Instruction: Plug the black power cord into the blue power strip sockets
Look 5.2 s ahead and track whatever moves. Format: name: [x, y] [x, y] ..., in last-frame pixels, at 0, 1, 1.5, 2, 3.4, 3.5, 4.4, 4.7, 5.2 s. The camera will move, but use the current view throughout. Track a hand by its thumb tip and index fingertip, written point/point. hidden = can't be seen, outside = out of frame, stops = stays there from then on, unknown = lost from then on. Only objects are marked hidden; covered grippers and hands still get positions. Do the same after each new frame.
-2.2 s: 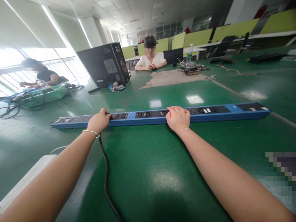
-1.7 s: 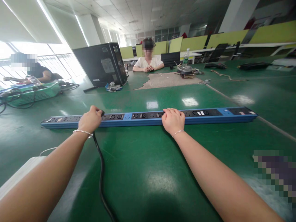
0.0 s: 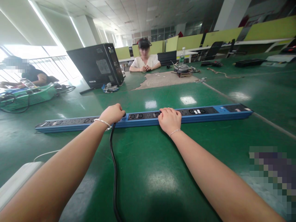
black power cord with plug: [114, 163] [116, 164] [116, 164] [118, 164] [121, 157] [126, 159] [138, 160] [140, 161] [141, 162]
left hand: [124, 112]/[122, 114] [125, 115]/[122, 115] [124, 114]/[122, 114] [124, 114]/[122, 114] [129, 101]/[127, 102] [139, 106]/[136, 108] [148, 110]/[147, 109] [150, 111]/[148, 109] [151, 112]/[148, 111]

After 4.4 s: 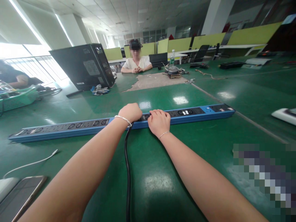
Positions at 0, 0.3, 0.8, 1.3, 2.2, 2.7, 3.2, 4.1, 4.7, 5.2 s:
black power cord with plug: [128, 165] [129, 166] [131, 167] [133, 167] [140, 161] [146, 162] [150, 162] [146, 160] [147, 161] [144, 156]
left hand: [138, 113]/[137, 112] [140, 113]/[138, 111] [140, 114]/[138, 113] [133, 120]/[131, 113] [131, 122]/[131, 115] [130, 122]/[132, 116] [131, 122]/[132, 116] [135, 124]/[132, 116] stops
right hand: [152, 116]/[150, 113] [152, 116]/[149, 113] [151, 116]/[149, 113] [152, 116]/[150, 113] [134, 117]/[135, 117] [134, 116]/[135, 118] [135, 117]/[137, 117] [134, 118]/[137, 118] [136, 114]/[137, 115] [136, 98]/[137, 97]

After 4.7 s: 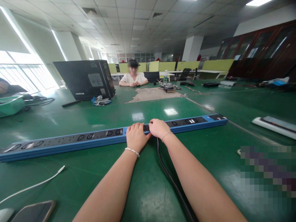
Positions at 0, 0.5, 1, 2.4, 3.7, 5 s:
black power cord with plug: [165, 170] [171, 161] [185, 165] [200, 168] [204, 167] hidden
right hand: [150, 123]/[149, 124] [156, 108]/[154, 107] [173, 114]/[175, 120] [180, 119]/[181, 122] [178, 119]/[181, 122] unknown

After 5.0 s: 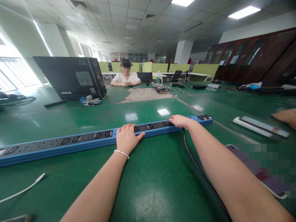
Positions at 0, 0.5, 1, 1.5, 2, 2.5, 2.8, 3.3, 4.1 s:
black power cord with plug: hidden [193, 170] [196, 171] [193, 167] [225, 166] [219, 155] [218, 157] [216, 155] [216, 153]

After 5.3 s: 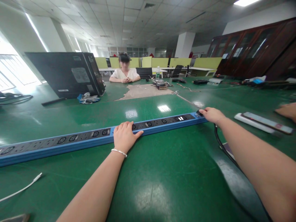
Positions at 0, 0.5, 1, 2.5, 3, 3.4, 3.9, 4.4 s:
black power cord with plug: [227, 152] [224, 150] [224, 150] [222, 148] [225, 144] [235, 147] [220, 146] [221, 146]
right hand: [199, 110]/[202, 114] [196, 111]/[199, 114] [195, 113]/[198, 114] [196, 112]/[199, 114] [195, 112]/[199, 116] [204, 103]/[206, 109] [191, 111]/[194, 115] [191, 111]/[193, 115]

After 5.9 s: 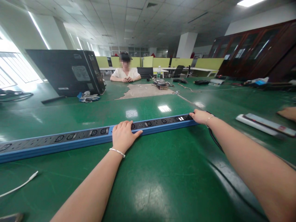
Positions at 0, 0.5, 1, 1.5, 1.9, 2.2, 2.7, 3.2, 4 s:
black power cord with plug: [218, 145] [216, 145] [214, 147] [217, 147] [220, 150] [226, 156] [202, 151] [201, 151] [197, 151]
right hand: [189, 113]/[193, 115] [190, 114]/[193, 116] [190, 113]/[194, 116] [191, 114]/[193, 116] [197, 107]/[200, 111] [185, 108]/[188, 115] [171, 114]/[173, 115] [171, 114]/[174, 116] [169, 116]/[171, 116]

